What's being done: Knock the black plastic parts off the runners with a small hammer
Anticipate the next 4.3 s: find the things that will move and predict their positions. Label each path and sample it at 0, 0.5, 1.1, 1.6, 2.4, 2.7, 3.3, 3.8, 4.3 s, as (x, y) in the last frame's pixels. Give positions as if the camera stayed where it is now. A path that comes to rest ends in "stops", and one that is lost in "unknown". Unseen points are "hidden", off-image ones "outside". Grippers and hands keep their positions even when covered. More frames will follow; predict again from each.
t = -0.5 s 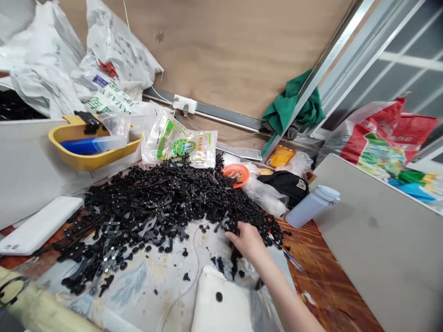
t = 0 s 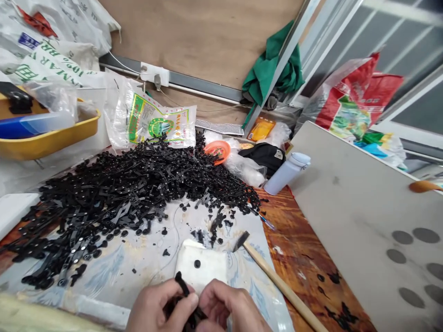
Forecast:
small hammer with wooden handle: (278, 281) (278, 281) (278, 281) (278, 281) (278, 281) (292, 294) (305, 311) outside outside
black plastic scissor linkage with rivets: hidden (178, 307) (166, 304) (165, 311) (172, 314) (179, 320) (184, 325) (186, 327) (189, 329)

